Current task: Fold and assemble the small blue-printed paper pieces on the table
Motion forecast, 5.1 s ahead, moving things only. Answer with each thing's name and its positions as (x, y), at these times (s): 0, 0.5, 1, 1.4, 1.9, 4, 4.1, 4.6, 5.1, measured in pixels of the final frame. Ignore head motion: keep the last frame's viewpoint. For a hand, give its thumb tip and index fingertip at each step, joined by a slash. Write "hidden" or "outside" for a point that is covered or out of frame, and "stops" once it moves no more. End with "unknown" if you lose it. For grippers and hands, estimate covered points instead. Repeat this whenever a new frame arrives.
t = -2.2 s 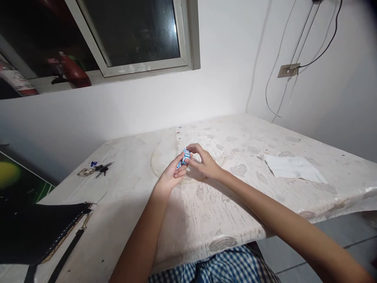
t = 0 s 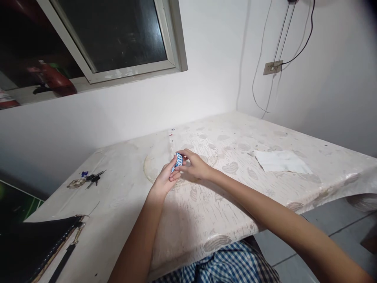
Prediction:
left hand: (177, 155)/(181, 160) (178, 155)/(182, 160) (184, 162)/(184, 166) (185, 168)/(187, 168) (184, 168)/(185, 172) (179, 167)/(175, 154) (179, 166)/(176, 156) (173, 159)/(170, 152) (187, 165)/(187, 155)
right hand: (176, 168)/(174, 155) (177, 169)/(175, 153) (186, 162)/(186, 161) (187, 167)/(183, 164) (185, 168)/(184, 165) (180, 162)/(179, 149) (179, 163)/(178, 155) (186, 152)/(183, 140) (187, 165)/(181, 160)

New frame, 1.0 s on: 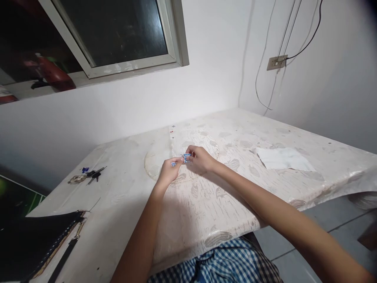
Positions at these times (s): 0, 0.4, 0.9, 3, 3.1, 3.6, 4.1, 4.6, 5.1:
bunch of small blue-and-white paper pieces: (184, 159) (184, 161) (184, 162) (178, 155) (177, 158) (178, 157) (183, 159) (179, 158) (180, 163)
left hand: (185, 159)/(185, 163) (186, 164)/(188, 165) (185, 165)/(186, 169) (179, 164)/(176, 151) (179, 162)/(177, 153) (174, 155)/(171, 148) (188, 161)/(188, 151) (169, 150)/(167, 143) (181, 169)/(177, 156)
right hand: (187, 158)/(187, 157) (187, 164)/(183, 160) (186, 165)/(185, 162) (181, 159)/(180, 146) (180, 160)/(179, 152) (187, 149)/(184, 137) (188, 162)/(182, 157) (185, 152)/(181, 144) (182, 171)/(178, 159)

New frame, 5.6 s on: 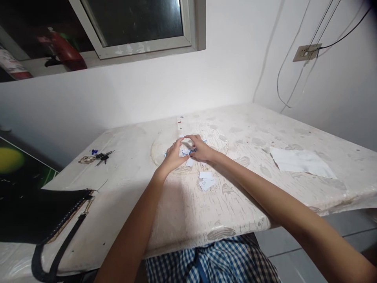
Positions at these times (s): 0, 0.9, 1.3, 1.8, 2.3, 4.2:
bunch of small blue-and-white paper pieces: (187, 150) (189, 152) (192, 149) (193, 159) stops
left hand: (188, 155)/(185, 139) (193, 158)/(189, 138) (191, 148)/(190, 142) (189, 146)/(189, 137) (192, 159)/(197, 148) (172, 147)/(176, 141)
right hand: (192, 154)/(185, 138) (193, 155)/(185, 144) (195, 142)/(188, 134) (204, 134)/(196, 131) (205, 164)/(194, 159) unknown

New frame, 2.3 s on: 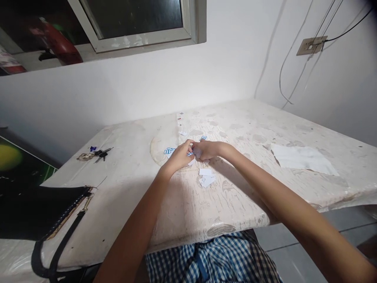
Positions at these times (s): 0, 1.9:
left hand: (192, 156)/(197, 145) (171, 144)/(175, 137)

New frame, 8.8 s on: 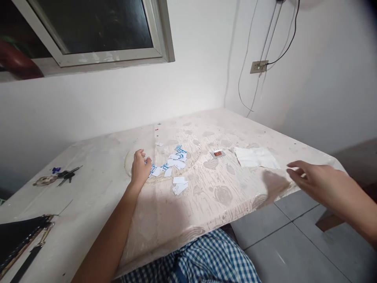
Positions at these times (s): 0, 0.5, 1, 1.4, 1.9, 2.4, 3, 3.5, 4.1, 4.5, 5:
bunch of small blue-and-white paper pieces: (171, 162) (169, 165) (169, 165) (171, 162) (163, 170) (167, 167) (166, 163) (165, 172) (163, 170) (170, 161) (170, 169)
left hand: (148, 158)/(145, 150) (155, 160)/(149, 151) (171, 169)/(165, 151) (165, 159)/(150, 143) (156, 176)/(146, 158) (157, 166)/(157, 154) (154, 157)/(148, 144) unknown
right hand: (283, 174)/(283, 171) (176, 162)/(177, 152) (173, 168)/(165, 158) (175, 152)/(174, 139) (171, 178)/(166, 161) (177, 162)/(165, 152) (176, 145)/(176, 138) (169, 179)/(166, 158) (167, 167)/(161, 163) (178, 142)/(175, 140) (176, 182)/(165, 164)

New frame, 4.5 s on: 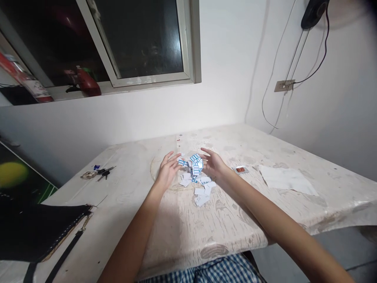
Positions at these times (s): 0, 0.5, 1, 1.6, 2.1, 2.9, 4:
bunch of small blue-and-white paper pieces: (194, 169) (193, 177) (193, 173) (194, 175) (196, 178) (194, 181) (197, 182)
left hand: (178, 160)/(175, 152) (197, 187)/(193, 164) (190, 169)/(192, 160) (177, 154)/(179, 153) (199, 185)/(196, 167) (184, 165)/(189, 161) (172, 158)/(175, 150)
right hand: (203, 152)/(199, 150) (199, 191)/(188, 171) (201, 166)/(192, 162) (199, 153)/(196, 150) (202, 179)/(194, 163) (204, 162)/(194, 157) (227, 156)/(221, 149)

